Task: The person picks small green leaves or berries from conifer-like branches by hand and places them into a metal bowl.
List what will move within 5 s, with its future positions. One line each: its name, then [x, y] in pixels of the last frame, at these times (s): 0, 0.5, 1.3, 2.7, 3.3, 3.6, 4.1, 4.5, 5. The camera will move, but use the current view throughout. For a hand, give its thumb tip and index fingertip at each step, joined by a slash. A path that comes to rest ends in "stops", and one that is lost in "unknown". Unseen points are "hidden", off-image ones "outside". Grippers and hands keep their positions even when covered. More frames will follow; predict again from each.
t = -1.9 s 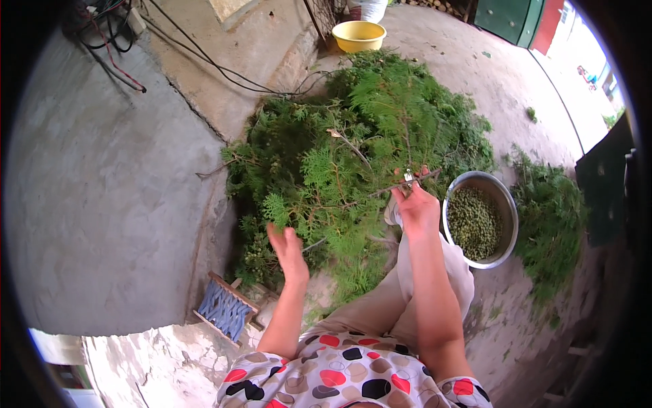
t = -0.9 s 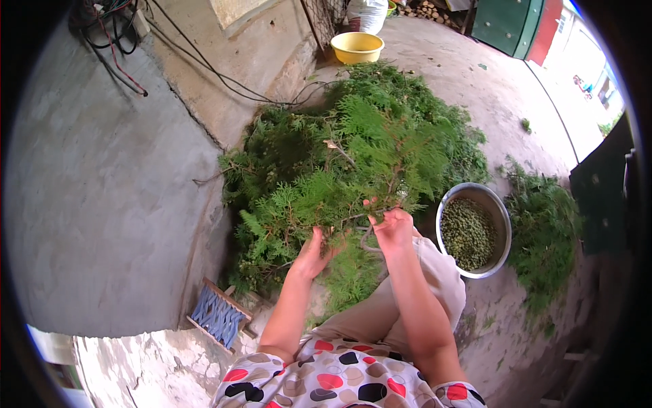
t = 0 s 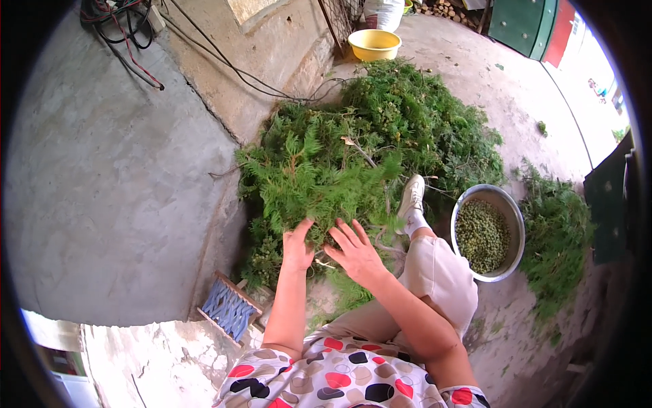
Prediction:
leafy conifer branch: [321, 189] [302, 211] [336, 208] [557, 237] stops
conifer branch with thick crooked stem: [377, 171] [377, 171] [377, 171] [377, 171] [377, 171] [377, 171] [377, 171] [377, 171] [414, 149]
left hand: [308, 219]/[313, 208] [272, 228]/[278, 219] [273, 228]/[284, 221] [284, 238]/[294, 229] [283, 243]/[288, 238] [300, 251]/[303, 249] [350, 250]/[353, 248] [380, 199]/[377, 197] [381, 183]/[379, 191]
right hand: [344, 254]/[329, 245] [344, 253]/[340, 252] [346, 237]/[352, 235] [551, 266]/[552, 262] [471, 223]/[474, 218] [419, 238]/[418, 231] [421, 240]/[424, 228] [399, 263]/[406, 250] [397, 265]/[402, 252]

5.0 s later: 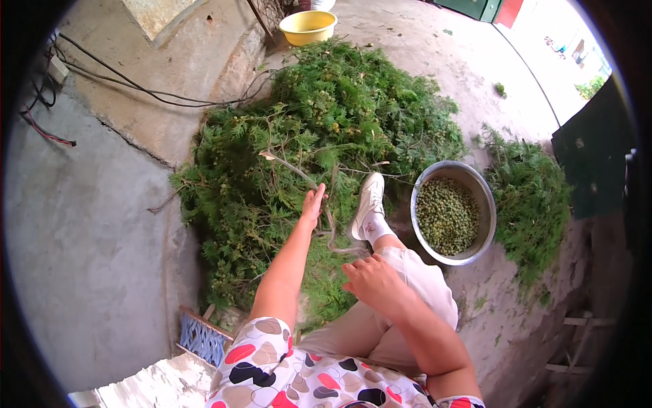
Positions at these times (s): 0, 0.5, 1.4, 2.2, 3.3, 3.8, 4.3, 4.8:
conifer branch with thick crooked stem: [318, 190] [291, 228] [183, 261] [220, 211] [248, 229] stops
left hand: [323, 185]/[322, 193] [281, 212]/[294, 226] [162, 222]/[172, 242] [223, 186]/[225, 202] [320, 246]/[317, 232] [277, 214]/[278, 212] [215, 182]/[217, 178] [188, 182]/[193, 180]
right hand: [347, 286]/[351, 271] [350, 284]/[357, 269] [344, 279]/[349, 264] [348, 285]/[358, 274] [337, 301]/[336, 294] [339, 297]/[338, 291] stops

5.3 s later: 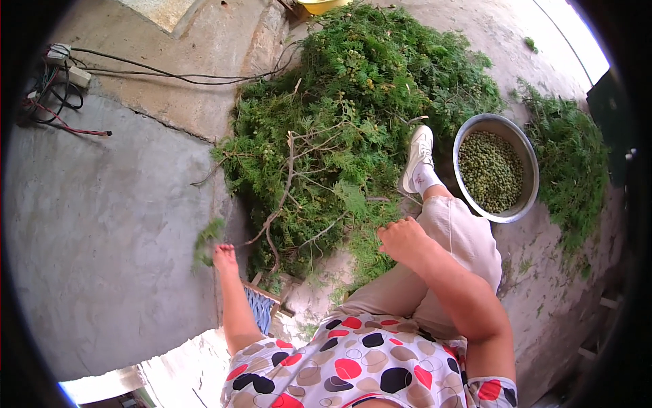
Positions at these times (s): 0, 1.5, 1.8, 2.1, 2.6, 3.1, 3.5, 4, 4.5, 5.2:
conifer branch with thin forked stem: [212, 240] [308, 162] [299, 173] [309, 161] [287, 192] [333, 177] [277, 193] [249, 219] [254, 215] [265, 201]
left hand: [217, 244]/[220, 246] [326, 208]/[328, 210] [337, 194]/[339, 195] [344, 191]/[347, 194] [322, 195]/[324, 194] [325, 201]/[345, 198] [287, 200]/[298, 197] [258, 217]/[267, 213] [268, 212]/[277, 205] [276, 206]/[284, 200]
right hand: [382, 248]/[387, 238] [338, 206]/[328, 217] [343, 209]/[335, 220] [357, 208]/[349, 219] [342, 245]/[334, 253] [353, 233]/[345, 233] [348, 244]/[356, 222] [346, 239]/[339, 204] [336, 208]/[327, 193] [349, 200]/[345, 196]

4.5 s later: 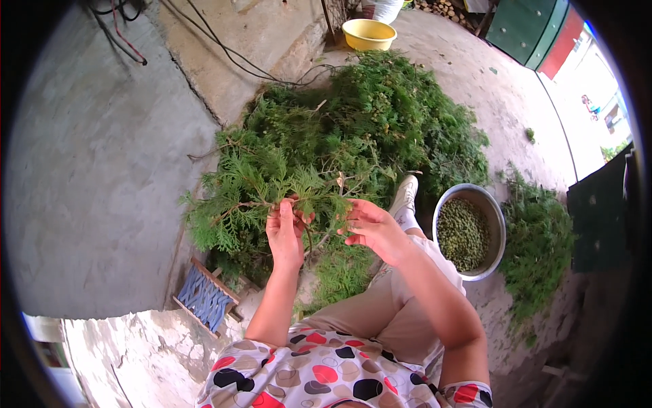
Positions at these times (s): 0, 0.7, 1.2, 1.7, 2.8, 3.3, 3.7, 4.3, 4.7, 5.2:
conifer branch with thin forked stem: [270, 202] [284, 193] [279, 199] [293, 187] [345, 207] [342, 208] [351, 216] [324, 225] [351, 225] [356, 225]
left hand: [284, 204]/[293, 201] [292, 202]/[300, 199] [290, 207]/[296, 207] [326, 208]/[333, 207] [361, 236]/[364, 235] [334, 212]/[338, 221] [338, 217]/[341, 225] [319, 218]/[327, 224] [347, 229]/[341, 241] [351, 234]/[347, 235]
right hand: [352, 219]/[344, 205] [358, 218]/[353, 213] [372, 200]/[365, 202] [411, 184]/[408, 186] [386, 197]/[394, 188] [375, 215]/[380, 209] [378, 205]/[379, 203] [472, 184]/[464, 172] [429, 193]/[420, 184] [369, 223]/[377, 215]

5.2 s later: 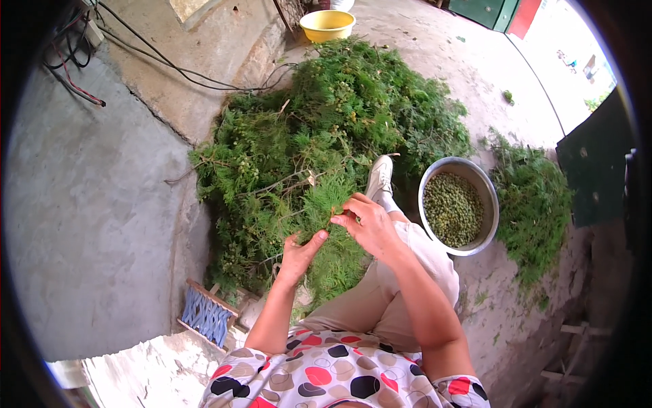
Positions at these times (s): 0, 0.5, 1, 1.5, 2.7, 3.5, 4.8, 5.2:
conifer branch with thin forked stem: [328, 222] [319, 226] [324, 223] [329, 218] [310, 181] [280, 170] [290, 201] [290, 197]
left hand: [324, 233]/[322, 234] [309, 232]/[305, 241] [316, 230]/[306, 234] [327, 231]/[326, 225] [303, 187]/[307, 184] [279, 181]/[278, 178] [288, 213]/[286, 207] [287, 211]/[285, 205]
right hand: [338, 220]/[345, 210] [395, 166]/[387, 161] [437, 162]/[419, 154] [346, 219]/[341, 208] [347, 240]/[331, 209] [379, 176]/[354, 178] [356, 195]/[356, 182] [390, 172]/[389, 162]

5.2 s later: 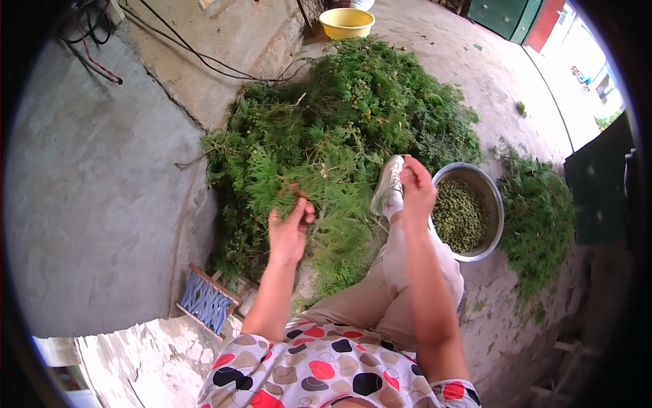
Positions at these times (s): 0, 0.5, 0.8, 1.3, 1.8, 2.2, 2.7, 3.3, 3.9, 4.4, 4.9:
conifer branch with thin forked stem: [304, 187] [308, 208] [340, 214] [341, 182] [373, 151] [381, 143] [372, 135] [351, 150] [357, 260] [355, 227] [287, 188]
left hand: [300, 201]/[298, 194] [306, 205]/[304, 195] [320, 221]/[328, 203] [321, 217]/[303, 187] [329, 223]/[335, 225] [302, 214]/[331, 216] [324, 229]/[335, 220] [326, 231]/[330, 225] [351, 260]/[362, 256] [335, 247]/[341, 241] [342, 266]/[343, 236]
right hand: [402, 171]/[402, 161] [479, 170]/[456, 159] [370, 195]/[359, 195] [363, 196]/[356, 196] [428, 166]/[414, 160] [431, 166]/[419, 159] [430, 163]/[420, 158] [392, 174]/[417, 165] [346, 213]/[349, 204] [366, 213]/[384, 228] [349, 213]/[346, 199]

